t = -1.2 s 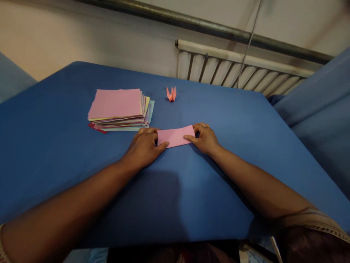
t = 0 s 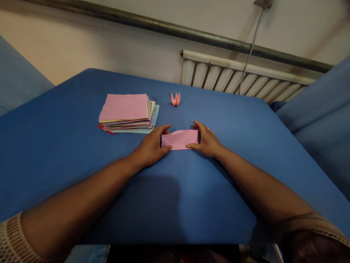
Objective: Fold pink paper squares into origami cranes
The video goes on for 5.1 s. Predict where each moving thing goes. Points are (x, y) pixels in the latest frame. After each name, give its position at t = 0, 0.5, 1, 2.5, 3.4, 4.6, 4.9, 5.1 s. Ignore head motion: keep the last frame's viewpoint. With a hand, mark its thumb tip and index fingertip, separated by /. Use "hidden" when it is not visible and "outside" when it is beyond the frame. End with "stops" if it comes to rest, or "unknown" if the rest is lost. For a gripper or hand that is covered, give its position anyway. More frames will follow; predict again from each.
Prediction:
left hand: (171, 147)/(170, 127) (173, 138)/(170, 140) (174, 138)/(170, 143) (171, 137)/(168, 138) (171, 137)/(165, 140) (173, 140)/(167, 133) (174, 145)/(175, 133) (189, 170)/(186, 150)
right hand: (187, 145)/(192, 123) (189, 139)/(192, 141) (192, 136)/(196, 141) (192, 136)/(197, 143) (191, 136)/(196, 143) (172, 169)/(175, 146) (176, 173)/(176, 149) (179, 171)/(177, 148)

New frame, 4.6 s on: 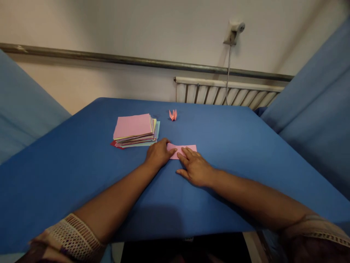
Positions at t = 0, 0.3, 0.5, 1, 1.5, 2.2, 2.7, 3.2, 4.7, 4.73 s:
left hand: (175, 149)/(170, 143) (176, 152)/(176, 142) (191, 172)/(187, 156) (190, 175)/(182, 153) (196, 184)/(187, 158) (184, 181)/(172, 159) (204, 180)/(192, 152) (192, 176)/(184, 151) (176, 181)/(166, 159) (175, 181)/(164, 159)
right hand: (177, 172)/(178, 154) (180, 176)/(179, 156) (182, 174)/(180, 155) (181, 175)/(180, 155) (192, 174)/(191, 157) (187, 173)/(185, 156) (187, 172)/(184, 155) (185, 165)/(185, 152) (193, 153)/(192, 142) (193, 154)/(192, 142)

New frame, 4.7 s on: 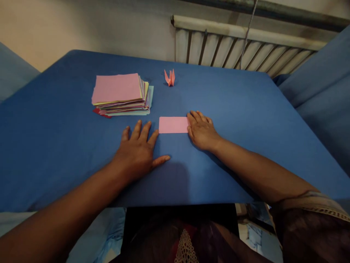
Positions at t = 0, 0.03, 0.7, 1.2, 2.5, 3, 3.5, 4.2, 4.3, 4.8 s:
pink paper square: (176, 125) (176, 124) (179, 124) (178, 124) (186, 123) (183, 121) (187, 126) (184, 128) (183, 128) (181, 121)
left hand: (169, 155)/(158, 131) (166, 155)/(155, 132) (176, 130)/(177, 124) (177, 129)/(176, 115) (176, 133)/(179, 135) (178, 137)/(185, 123) (174, 132)/(187, 129) (168, 137)/(176, 133) (170, 136)/(176, 132) (170, 126)/(164, 130)
right hand: (189, 127)/(188, 114) (189, 127)/(188, 114) (196, 122)/(195, 113) (189, 121)/(191, 122) (203, 112)/(206, 115) (200, 119)/(202, 118) (199, 125)/(192, 105) (196, 135)/(189, 129) (194, 135)/(189, 130) (192, 124)/(195, 125)

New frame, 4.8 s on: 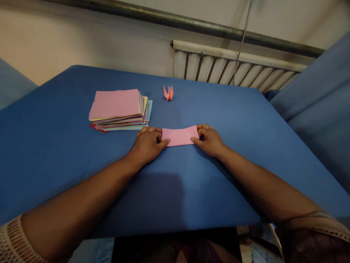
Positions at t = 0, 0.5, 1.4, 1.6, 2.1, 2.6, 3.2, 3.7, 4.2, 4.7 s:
left hand: (169, 141)/(163, 145) (176, 142)/(170, 128) (175, 140)/(171, 127) (176, 139)/(174, 131) (175, 137)/(174, 136) (173, 136)/(171, 136) (171, 134)/(169, 133) (171, 133)/(169, 133) (169, 133)/(169, 133) (168, 134)/(165, 136)
right hand: (192, 139)/(195, 140) (187, 141)/(195, 131) (190, 135)/(191, 126) (190, 134)/(192, 132) (191, 134)/(190, 131) (192, 132)/(193, 131) (192, 131)/(194, 133) (192, 131)/(196, 135) (191, 133)/(194, 135) (191, 135)/(195, 139)

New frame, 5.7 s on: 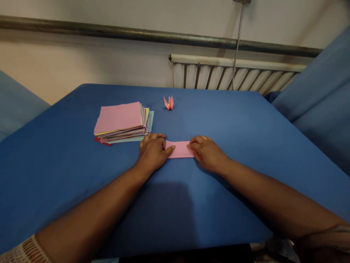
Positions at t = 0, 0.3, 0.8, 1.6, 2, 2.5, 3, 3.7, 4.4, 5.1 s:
left hand: (174, 147)/(165, 152) (169, 146)/(165, 151) (167, 147)/(163, 152) (168, 147)/(163, 152) (167, 146)/(163, 152) (167, 146)/(162, 151) (167, 146)/(162, 151) (167, 146)/(162, 151) (167, 147)/(163, 150) (175, 178)/(164, 158)
right hand: (191, 151)/(187, 151) (187, 160)/(184, 152) (186, 165)/(182, 152) stops

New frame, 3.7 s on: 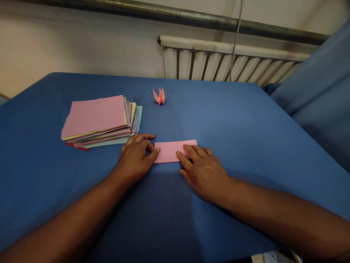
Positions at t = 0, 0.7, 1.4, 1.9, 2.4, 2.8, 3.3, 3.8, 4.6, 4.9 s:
pink paper square: (176, 150) (176, 152) (177, 152) (178, 152) (179, 152) (178, 152) (178, 153) (178, 152) (169, 137) (174, 141)
left hand: (158, 149)/(153, 155) (159, 149)/(154, 154) (169, 188)/(155, 163) (189, 195)/(177, 158) (189, 193)/(184, 161) (184, 195)/(178, 160) (176, 192)/(161, 160) (166, 172)/(161, 162) (165, 152)/(161, 139) (167, 154)/(165, 143)
right hand: (181, 169)/(177, 152) (182, 170)/(178, 153) (181, 171)/(179, 152) (182, 180)/(179, 158) (195, 166)/(194, 149) (178, 180)/(178, 156) (177, 184)/(173, 161) (200, 155)/(202, 155) (192, 145)/(189, 140) (196, 140)/(199, 145)

